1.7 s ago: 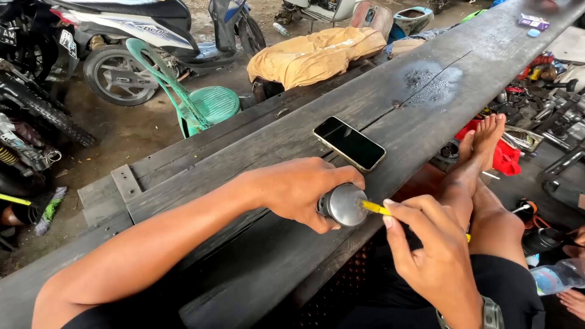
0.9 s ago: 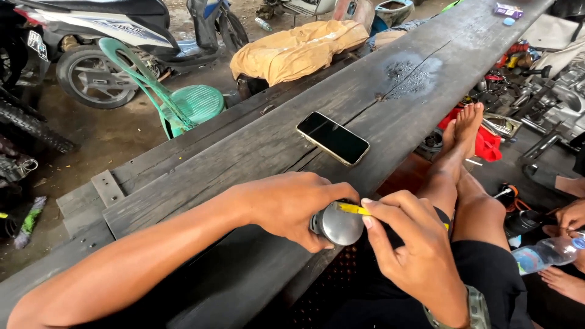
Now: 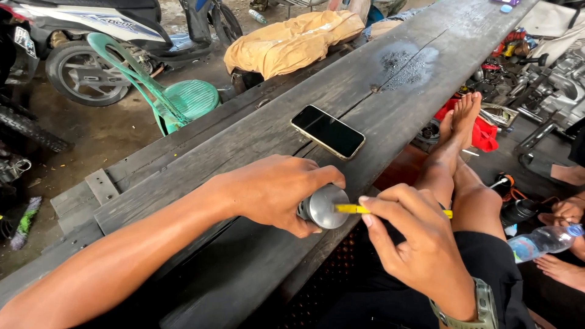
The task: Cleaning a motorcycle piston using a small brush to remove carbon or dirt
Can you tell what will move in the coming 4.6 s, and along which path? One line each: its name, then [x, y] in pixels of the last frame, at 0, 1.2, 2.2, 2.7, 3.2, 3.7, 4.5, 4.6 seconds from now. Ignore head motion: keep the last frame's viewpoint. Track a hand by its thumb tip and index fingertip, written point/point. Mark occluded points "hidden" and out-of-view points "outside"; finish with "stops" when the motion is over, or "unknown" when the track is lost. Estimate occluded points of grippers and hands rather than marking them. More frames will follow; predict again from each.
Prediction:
silver motorcycle piston: [324, 207] [327, 204] [418, 233] [456, 268] [476, 272] [476, 275] [442, 278] [445, 277]
yellow toothbrush: [362, 209] [355, 218] [460, 233] [491, 275] [504, 279] [501, 282] [476, 292] [476, 294]
left hand: [314, 233]/[338, 188] [315, 228]/[338, 187] [405, 261]/[429, 216] [456, 300]/[462, 254] [478, 304]/[489, 253] [481, 305]/[487, 257] [447, 306]/[459, 260] [451, 306]/[462, 260]
right hand: [366, 216]/[361, 203] [361, 223]/[355, 212] [470, 245]/[456, 231] [495, 284]/[483, 270] [510, 290]/[499, 272] [505, 292]/[495, 277] [485, 302]/[468, 283] [488, 303]/[467, 282]

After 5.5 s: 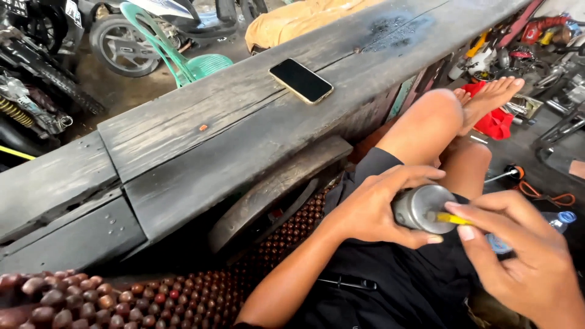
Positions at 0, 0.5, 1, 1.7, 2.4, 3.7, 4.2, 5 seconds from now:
silver motorcycle piston: [426, 209] [448, 232] [426, 243] [437, 241] [427, 223] [422, 223] [425, 220] [420, 222]
yellow toothbrush: [463, 221] [477, 226] [471, 239] [457, 238] [458, 223] [463, 215] [446, 224] [461, 213]
left hand: [431, 242]/[441, 173] [449, 271]/[457, 201] [431, 292]/[451, 214] [450, 276]/[456, 222] [446, 254]/[444, 207] [443, 254]/[438, 206] [445, 249]/[432, 203] [444, 251]/[435, 201]
right hand: [466, 226]/[454, 205] [488, 227]/[469, 206] [465, 243]/[468, 224] [462, 244]/[468, 229] [465, 229]/[463, 216] [469, 219]/[466, 210] [450, 231]/[446, 224] [467, 220]/[464, 211]

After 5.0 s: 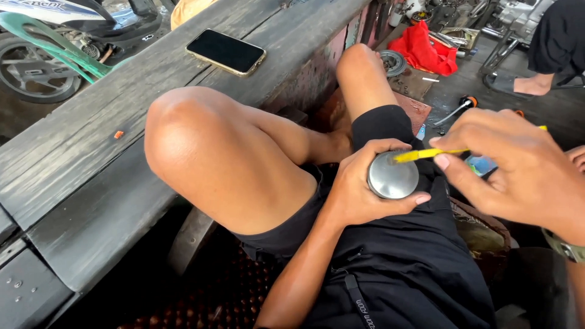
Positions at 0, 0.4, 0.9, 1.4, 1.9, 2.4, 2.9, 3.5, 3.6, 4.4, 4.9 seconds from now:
silver motorcycle piston: [393, 175] [385, 172] [383, 170] [371, 163] [377, 163] [376, 162] [369, 158] stops
yellow toothbrush: [433, 153] [419, 166] [433, 152] [415, 163] [428, 154] [403, 171] [388, 173] [385, 174] stops
left hand: [425, 199]/[403, 147] [419, 191]/[399, 147] [419, 193]/[395, 140] [326, 145]/[379, 123] [341, 145]/[386, 133] [345, 146]/[390, 135] [338, 138]/[385, 135] stops
right hand: [442, 159]/[436, 149] [428, 171]/[422, 164] [447, 158]/[443, 151] [420, 171]/[423, 160] [426, 161]/[427, 146] [408, 179]/[417, 171] [397, 167]/[407, 166] [394, 168]/[404, 169] [395, 170]/[402, 169] [391, 171]/[402, 168] [391, 173]/[400, 165]

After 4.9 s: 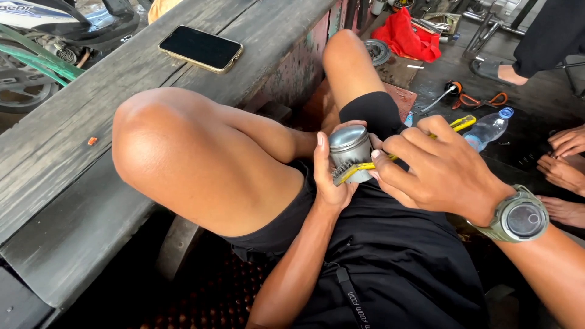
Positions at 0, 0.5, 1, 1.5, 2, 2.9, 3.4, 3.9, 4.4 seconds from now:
yellow toothbrush: [367, 166] [368, 166] [369, 164] [369, 164] [382, 150] [388, 146] [373, 165] [385, 150] [378, 161]
right hand: [375, 166]/[384, 158] [375, 166]/[385, 158] [376, 165]/[384, 155] [377, 164]/[382, 152] [389, 149]/[396, 147] [395, 145]/[400, 140] [378, 166]/[387, 162] [390, 149]/[395, 147] [384, 163]/[395, 160]

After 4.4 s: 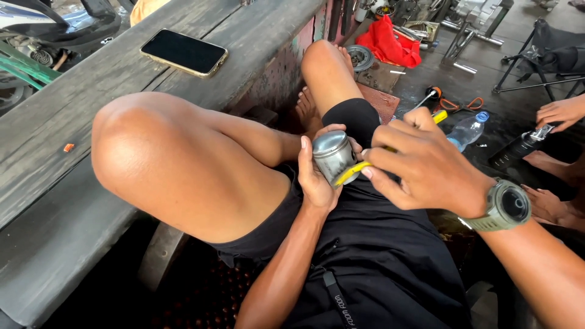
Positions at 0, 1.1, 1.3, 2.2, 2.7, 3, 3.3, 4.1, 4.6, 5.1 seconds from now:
yellow toothbrush: [362, 165] [367, 155] [366, 154] [360, 165] [369, 151] [376, 144] [368, 149] [363, 157] [361, 161] [364, 155]
right hand: [367, 167]/[378, 164] [371, 158]/[375, 149] [368, 160]/[375, 151] [360, 169]/[371, 164] [370, 154]/[381, 150] [376, 149]/[386, 147] [369, 151]/[383, 151] [364, 158]/[381, 159] [360, 164]/[379, 164] [365, 155]/[381, 156]

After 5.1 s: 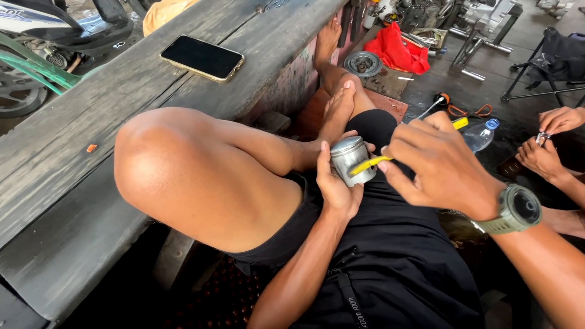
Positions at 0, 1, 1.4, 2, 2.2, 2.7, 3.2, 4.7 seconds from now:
yellow toothbrush: [378, 160] [379, 159] [376, 168] [385, 155] [381, 160] [384, 156] [383, 158] [409, 138]
left hand: [323, 143]/[356, 134] [326, 145]/[358, 136] [323, 144]/[357, 135] [321, 144]/[356, 133] [322, 144]/[357, 134] [321, 144]/[357, 133] [317, 146]/[355, 134] [323, 146]/[375, 142]
right hand: [381, 160]/[396, 161] [383, 159]/[396, 159] [376, 171]/[393, 170] [387, 158]/[403, 159] [382, 162]/[402, 165] [387, 159]/[405, 164] [385, 160]/[404, 163] [411, 140]/[416, 134]

